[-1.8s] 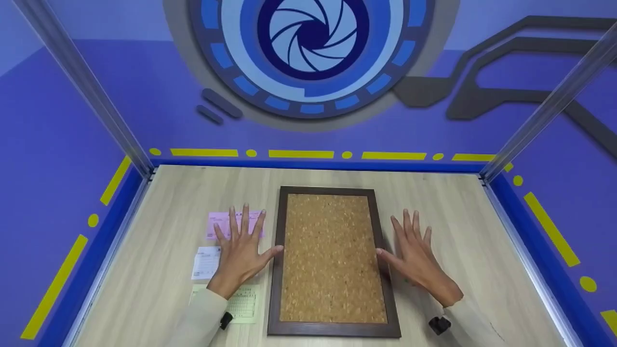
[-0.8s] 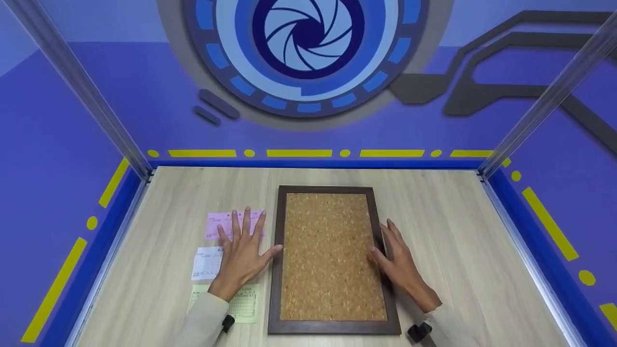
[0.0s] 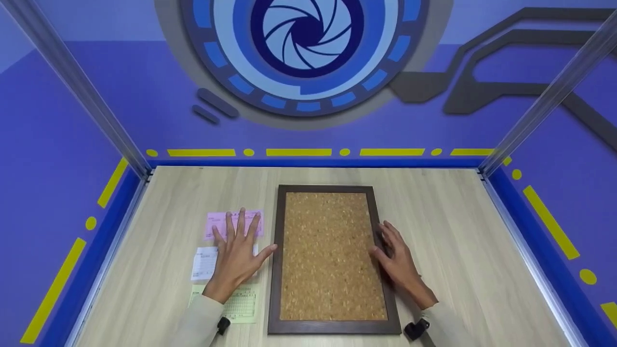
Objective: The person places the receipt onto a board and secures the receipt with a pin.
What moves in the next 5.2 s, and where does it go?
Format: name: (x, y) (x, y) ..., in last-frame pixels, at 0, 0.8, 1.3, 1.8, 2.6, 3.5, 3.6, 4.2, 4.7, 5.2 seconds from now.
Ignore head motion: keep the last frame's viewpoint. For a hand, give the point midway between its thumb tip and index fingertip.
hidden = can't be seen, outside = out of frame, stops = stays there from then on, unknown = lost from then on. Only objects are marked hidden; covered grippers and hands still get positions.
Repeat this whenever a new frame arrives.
left hand: (271, 233) (267, 234) (264, 232) (257, 230) (248, 228) (229, 227) (229, 227) (221, 227) (219, 227) (214, 225)

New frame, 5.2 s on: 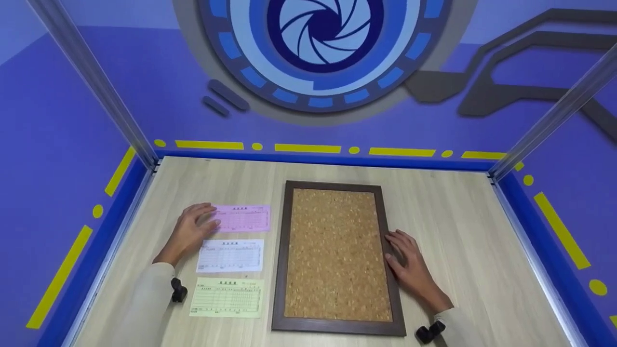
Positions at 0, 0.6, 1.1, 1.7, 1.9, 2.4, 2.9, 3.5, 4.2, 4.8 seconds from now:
left hand: (221, 218) (217, 216) (217, 212) (217, 212) (217, 213) (216, 214) (216, 211) (217, 205) (218, 202) (222, 202)

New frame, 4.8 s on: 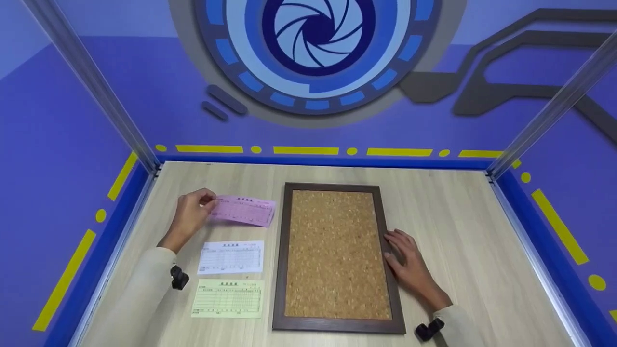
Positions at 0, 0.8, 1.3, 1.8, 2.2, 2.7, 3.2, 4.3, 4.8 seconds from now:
pink paper receipt: (243, 210) (244, 204) (250, 207) (254, 208) (257, 208) (263, 209) (271, 212) (292, 214) (300, 213)
left hand: (222, 204) (224, 199) (229, 202) (231, 203) (234, 204) (239, 207) (247, 209) (267, 212) (274, 212)
right hand: (388, 248) (387, 247) (388, 247) (387, 247) (383, 244) (373, 240) (363, 236) (350, 233) (343, 230)

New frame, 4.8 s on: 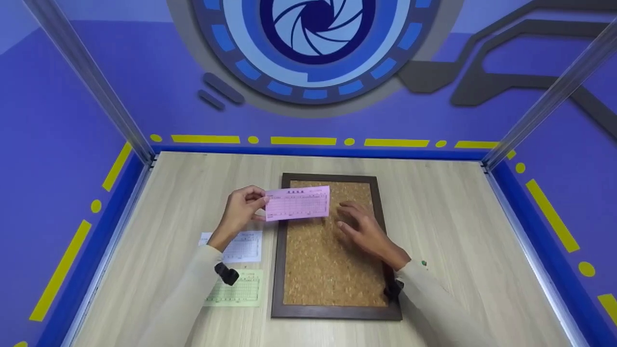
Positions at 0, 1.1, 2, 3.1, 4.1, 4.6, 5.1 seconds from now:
pink paper receipt: (298, 203) (315, 203) (327, 206) (330, 211) stops
left hand: (272, 202) (288, 201) (301, 202) (304, 206) stops
right hand: (341, 219) (349, 223) (360, 227) (360, 232) (362, 231) stops

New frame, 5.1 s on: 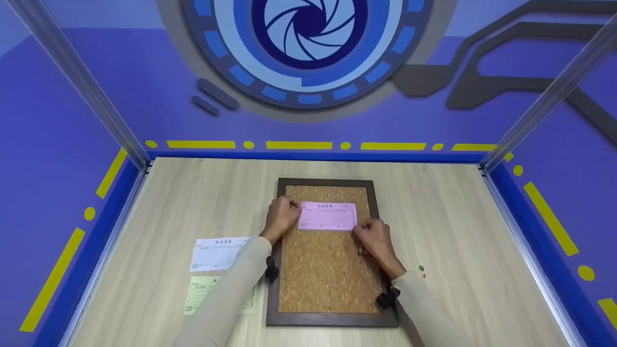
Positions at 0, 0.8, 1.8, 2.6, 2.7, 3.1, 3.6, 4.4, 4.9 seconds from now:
right hand: (361, 235) (361, 235) (367, 232) (378, 230) (377, 229) (380, 230) (383, 230) (399, 230) (405, 234)

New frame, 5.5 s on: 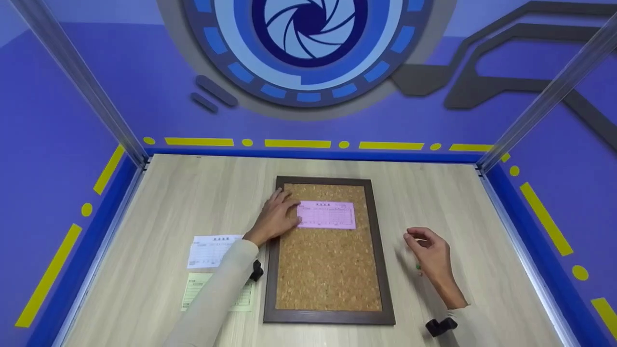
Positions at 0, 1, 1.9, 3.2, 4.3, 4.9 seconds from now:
right hand: (409, 237) (410, 247) (416, 257) (420, 269) (423, 274) (423, 275)

